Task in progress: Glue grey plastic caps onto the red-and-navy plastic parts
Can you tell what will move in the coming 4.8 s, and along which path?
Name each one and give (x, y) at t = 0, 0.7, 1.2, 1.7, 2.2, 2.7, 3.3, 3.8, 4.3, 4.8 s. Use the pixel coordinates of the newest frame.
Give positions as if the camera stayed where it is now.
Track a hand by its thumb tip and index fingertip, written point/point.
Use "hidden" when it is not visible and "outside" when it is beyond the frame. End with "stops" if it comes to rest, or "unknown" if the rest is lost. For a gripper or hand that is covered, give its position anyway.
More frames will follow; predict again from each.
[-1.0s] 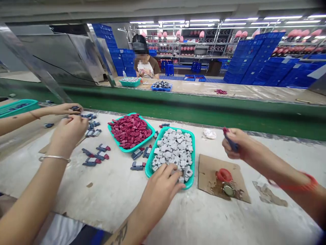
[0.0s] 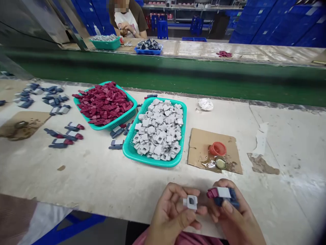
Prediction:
red-and-navy plastic part: (223, 195) (218, 207) (220, 208) (222, 197) (230, 212) (252, 195) (236, 165) (229, 163) stops
grey plastic cap: (191, 202) (193, 207) (195, 205) (204, 206) (202, 209) (202, 204) (199, 200) (198, 199) stops
left hand: (198, 211)/(186, 200) (201, 208)/(206, 203) (206, 206)/(207, 206) (207, 211)/(213, 199) (211, 216)/(215, 210) (212, 217)/(204, 203) (201, 205)/(199, 191) (201, 204)/(199, 191) stops
right hand: (221, 198)/(216, 186) (221, 211)/(215, 202) (224, 217)/(217, 201) (224, 198)/(221, 182) (228, 230)/(232, 201) (249, 199)/(258, 187) (239, 170)/(238, 156) (232, 168)/(230, 155) stops

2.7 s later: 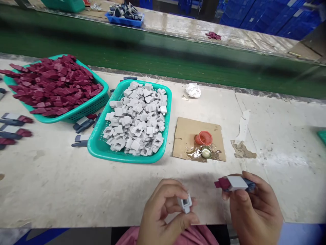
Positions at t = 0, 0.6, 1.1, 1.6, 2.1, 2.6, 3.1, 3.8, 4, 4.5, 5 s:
red-and-navy plastic part: (234, 184) (221, 154) (215, 153) (214, 153) (217, 153) (224, 155) (222, 157) (226, 157) (229, 157) (225, 159) (230, 153)
grey plastic cap: (186, 202) (183, 193) (182, 193) (182, 192) (181, 191) (185, 186) stops
left hand: (196, 215)/(188, 202) (186, 198)/(184, 185) (185, 197)/(184, 184) (185, 197)/(183, 186) (183, 196)/(181, 186) (184, 193)/(186, 179) stops
right hand: (232, 187)/(240, 175) (223, 159)/(224, 146) (217, 158)/(216, 145) (216, 158)/(216, 146) (218, 159)/(218, 147) (226, 161)/(229, 150) (224, 162)/(226, 154) (228, 163)/(230, 157) (230, 165)/(244, 155) (230, 168)/(233, 165) (233, 158)/(232, 148)

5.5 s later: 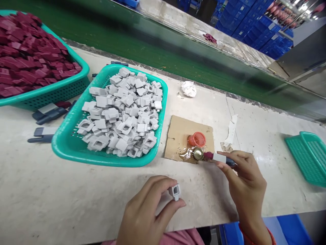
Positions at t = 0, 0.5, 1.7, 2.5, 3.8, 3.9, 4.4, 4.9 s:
red-and-navy plastic part: (220, 159) (210, 197) (212, 189) (208, 210) (263, 176) (251, 176) (224, 182) (219, 190)
grey plastic cap: (175, 191) (172, 194) (174, 193) (171, 199) (207, 196) (198, 192) (185, 190) (183, 192)
left hand: (177, 197)/(176, 187) (167, 198)/(172, 188) (175, 202)/(175, 185) (171, 208)/(175, 193) (206, 201)/(209, 192) (197, 197)/(198, 187) (185, 195)/(185, 186) (182, 197)/(183, 189)
right hand: (217, 161)/(219, 154) (208, 202)/(214, 192) (211, 197)/(214, 185) (205, 213)/(211, 206) (277, 175)/(260, 162) (258, 179)/(256, 166) (224, 188)/(229, 188) (221, 199)/(225, 189)

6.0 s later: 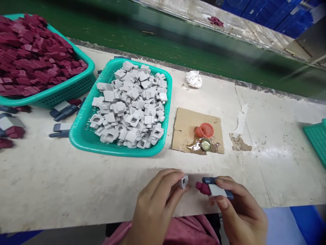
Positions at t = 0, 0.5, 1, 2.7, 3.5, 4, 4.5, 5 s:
red-and-navy plastic part: (214, 189) (213, 196) (216, 194) (214, 207) (211, 216) (207, 211) (200, 200) (205, 201)
grey plastic cap: (184, 181) (182, 181) (183, 184) (183, 186) (187, 188) (187, 185) (184, 182) (181, 182)
left hand: (179, 185)/(185, 179) (180, 187)/(184, 178) (179, 191)/(191, 175) (180, 188)/(184, 182) (185, 188)/(185, 191) (182, 187)/(186, 183) (170, 189)/(186, 174) (177, 186)/(183, 178)
right hand: (214, 198)/(217, 187) (213, 205)/(216, 192) (216, 202)/(219, 192) (204, 210)/(217, 199) (202, 211)/(215, 203) (199, 211)/(211, 200) (203, 208)/(203, 194) (200, 204)/(202, 202)

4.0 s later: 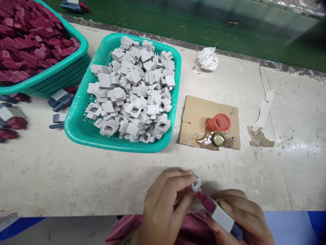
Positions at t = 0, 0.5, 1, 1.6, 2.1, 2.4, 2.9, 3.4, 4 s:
red-and-navy plastic part: (220, 215) (211, 202) (218, 203) (238, 203) (205, 196) (173, 189) (186, 199) (189, 195) (190, 197)
grey plastic cap: (196, 184) (193, 179) (190, 180) (206, 173) (206, 173) (206, 173) (213, 182) (218, 189) (222, 190)
left hand: (190, 186)/(196, 182) (177, 186)/(195, 172) (185, 184)/(193, 177) (207, 209)/(207, 186) (206, 217)/(212, 200) (176, 206)/(182, 182) (191, 205)/(194, 199) (191, 199)/(197, 190) (197, 202)/(200, 198)
right hand: (209, 211)/(227, 206) (214, 208)/(216, 196) (211, 206)/(214, 205) (222, 201)/(246, 206) unknown

